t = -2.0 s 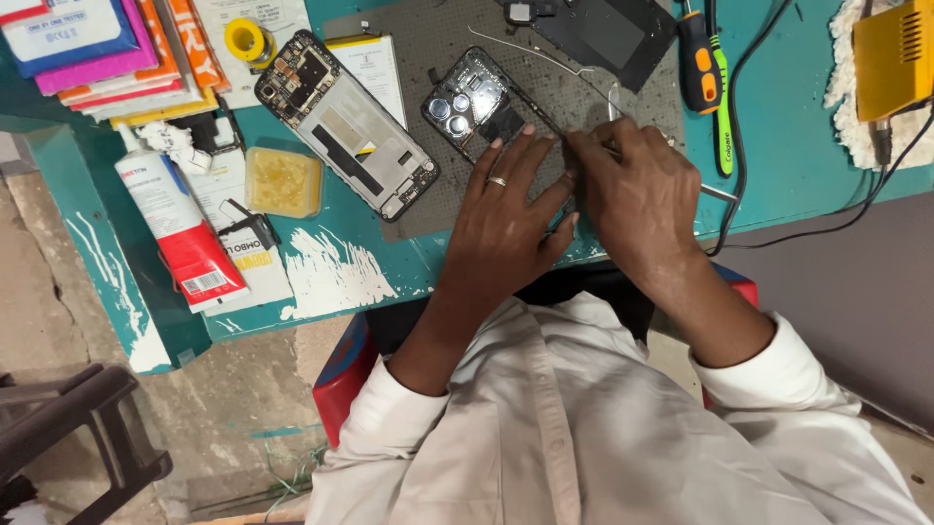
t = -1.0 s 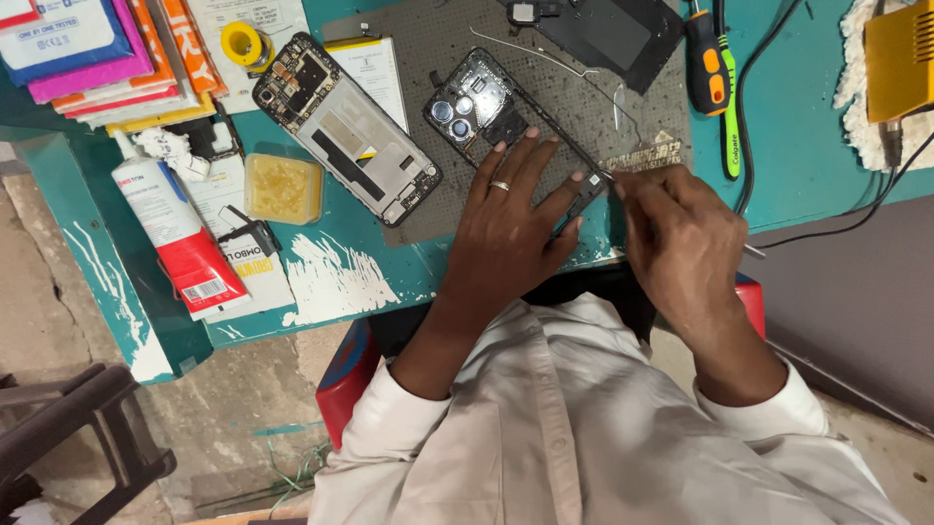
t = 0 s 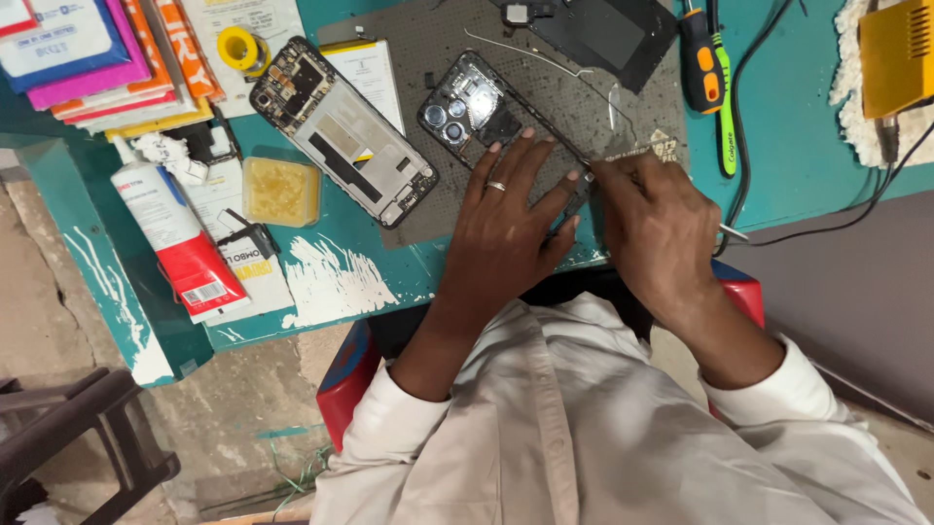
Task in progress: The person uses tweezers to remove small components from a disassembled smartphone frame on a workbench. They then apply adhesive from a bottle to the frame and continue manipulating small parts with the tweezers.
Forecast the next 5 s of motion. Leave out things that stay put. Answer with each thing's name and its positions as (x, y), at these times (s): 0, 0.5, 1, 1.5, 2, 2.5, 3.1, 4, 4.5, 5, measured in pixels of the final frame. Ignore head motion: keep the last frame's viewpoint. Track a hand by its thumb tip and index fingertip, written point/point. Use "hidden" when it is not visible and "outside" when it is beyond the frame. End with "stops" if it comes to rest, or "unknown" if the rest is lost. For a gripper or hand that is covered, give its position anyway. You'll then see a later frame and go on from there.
metal tweezers: (667, 201) (664, 193) (650, 175) (643, 167) (651, 179) (652, 184) (649, 158) (646, 169) (645, 153) (652, 151)
left hand: (574, 217)/(570, 176) (578, 221)/(575, 181) (580, 224)/(575, 184) (578, 225)/(567, 200) (579, 221)/(575, 190) (583, 219)/(578, 186) (580, 216)/(573, 194) (584, 218)/(578, 189) (584, 221)/(573, 200) (585, 216)/(572, 195)
right hand: (616, 195)/(599, 163) (610, 176)/(607, 156) (591, 167)/(584, 143) (582, 164)/(570, 130) (591, 166)/(583, 137) (595, 167)/(586, 136) (587, 158)/(578, 119) (587, 156)/(582, 128) (585, 142)/(574, 114) (587, 158)/(576, 112)

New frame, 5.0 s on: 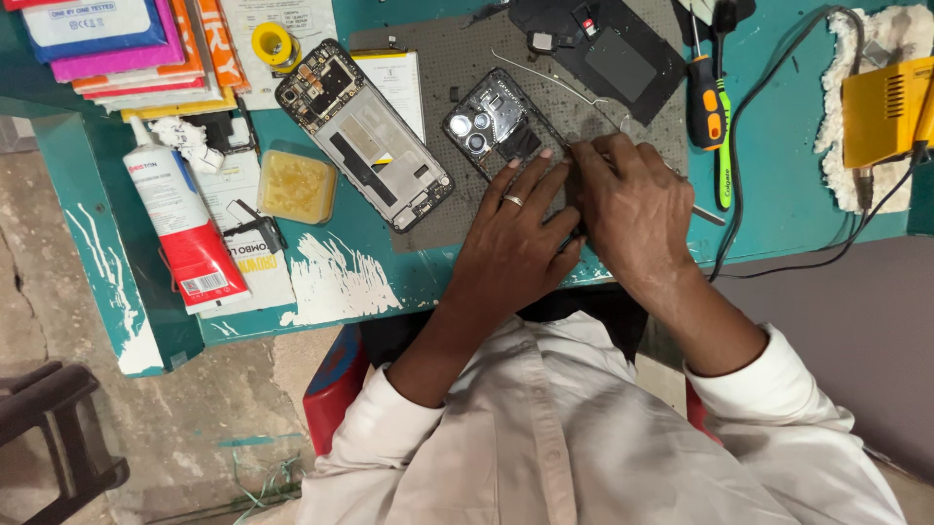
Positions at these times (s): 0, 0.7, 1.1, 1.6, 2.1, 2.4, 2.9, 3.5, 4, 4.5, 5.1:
metal tweezers: (647, 184) (633, 170) (628, 163) (620, 152) (624, 146) (615, 136) (617, 153) (621, 143) (615, 138) (614, 128) (594, 123)
right hand: (584, 185)/(578, 140) (567, 161)/(562, 134) (569, 158)/(560, 130) (558, 130)/(553, 113) (561, 141)/(554, 110) (551, 127)/(543, 100) (556, 132)/(555, 119) (557, 137)/(551, 114) (550, 138)/(548, 115) (585, 112)/(578, 96) (532, 123)/(548, 86)

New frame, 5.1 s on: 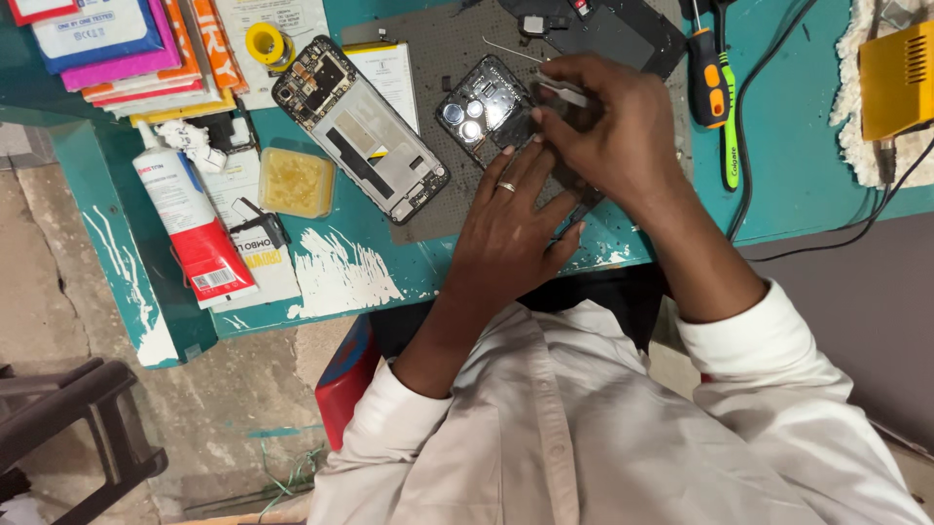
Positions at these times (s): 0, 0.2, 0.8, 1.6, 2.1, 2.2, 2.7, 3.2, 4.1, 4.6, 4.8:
metal tweezers: (598, 106) (588, 105) (587, 121) (677, 66) (742, 70) (744, 78) (747, 90) (730, 108) (635, 127) stops
green and black toothbrush: (727, 95) (727, 95) (727, 95) hidden hidden hidden hidden hidden (717, 99) (658, 209) (645, 218)
right hand: (535, 110)/(550, 71) (537, 106)/(537, 65) (544, 110)/(539, 90) (637, 39)/(658, 12) (679, 47)/(708, 11) (661, 65)/(700, 23) (664, 90)/(693, 67) (793, 54)/(680, 50) (712, 102)/(728, 71) (658, 206)/(647, 186) (655, 232)/(636, 200)

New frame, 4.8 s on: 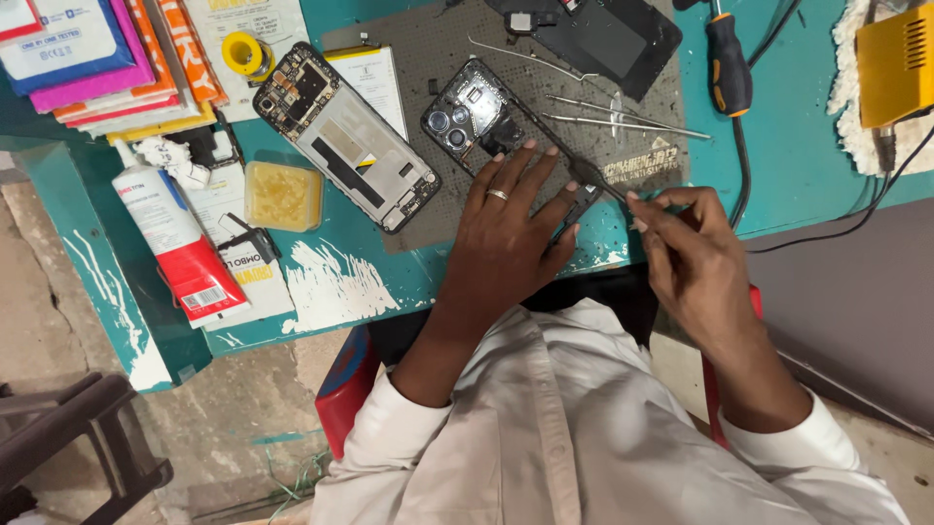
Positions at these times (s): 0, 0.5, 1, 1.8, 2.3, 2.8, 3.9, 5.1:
green and black toothbrush: (642, 211) (583, 144) (647, 214) (641, 203) (575, 133) (606, 175) (696, 83) (696, 83)
left hand: (578, 225)/(572, 190) (577, 223)/(572, 188) (580, 227)/(574, 192) (577, 225)/(572, 192) (570, 224)/(566, 189) (568, 226)/(565, 191) (574, 231)/(554, 188) (555, 213)/(536, 178)
right hand: (652, 225)/(632, 194) (581, 151)/(567, 115) (652, 230)/(635, 195) (640, 212)/(626, 184) (568, 138)/(557, 103) (597, 180)/(591, 150) (624, 116)/(634, 113) unknown

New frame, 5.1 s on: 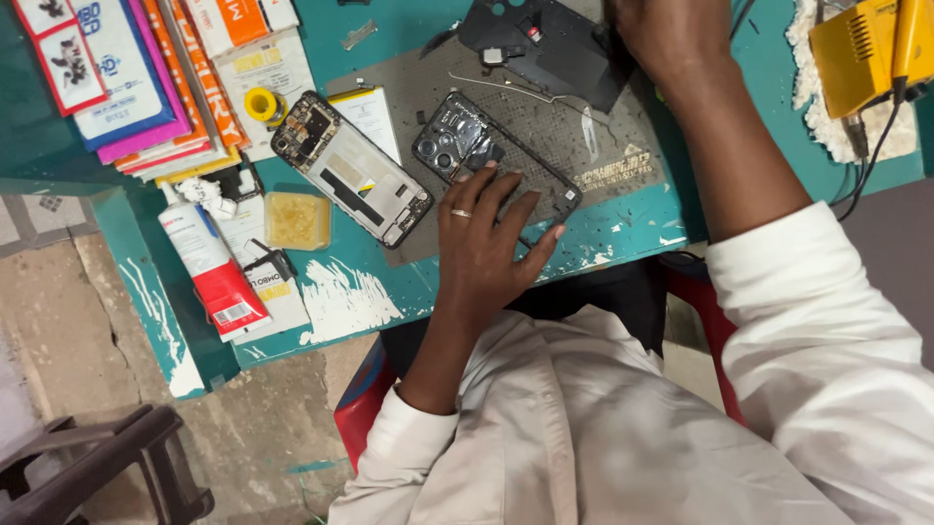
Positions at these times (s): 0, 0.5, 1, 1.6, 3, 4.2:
metal tweezers: hidden hidden (609, 152) hidden (630, 175) (692, 176)
pale green cloth: hidden hidden (526, 107) (511, 119) (352, 90) hidden
left hand: (556, 228)/(534, 196) (532, 134)/(522, 96) (507, 88)/(508, 73) (463, 93)/(486, 93) (331, 82)/(344, 65) (563, 6)/(540, 28)

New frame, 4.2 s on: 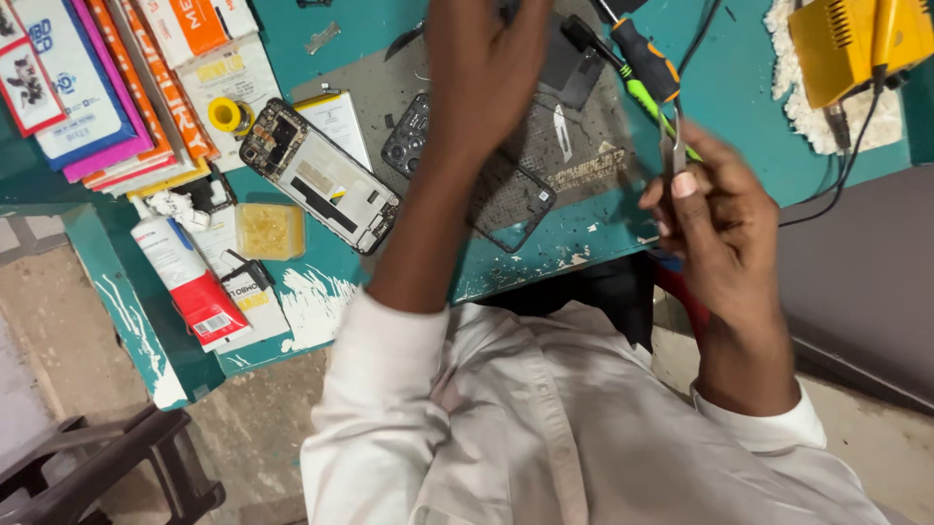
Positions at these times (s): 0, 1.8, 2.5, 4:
metal tweezers: (673, 168) (699, 160) (672, 109) (643, 155)
left hand: outside/(512, 19) outside/(512, 16) (317, 343)/(254, 328) (579, 222)/(554, 184)
right hand: (682, 177)/(676, 137) (682, 147)/(665, 133) (614, 122)/(635, 94) (569, 153)/(590, 138)

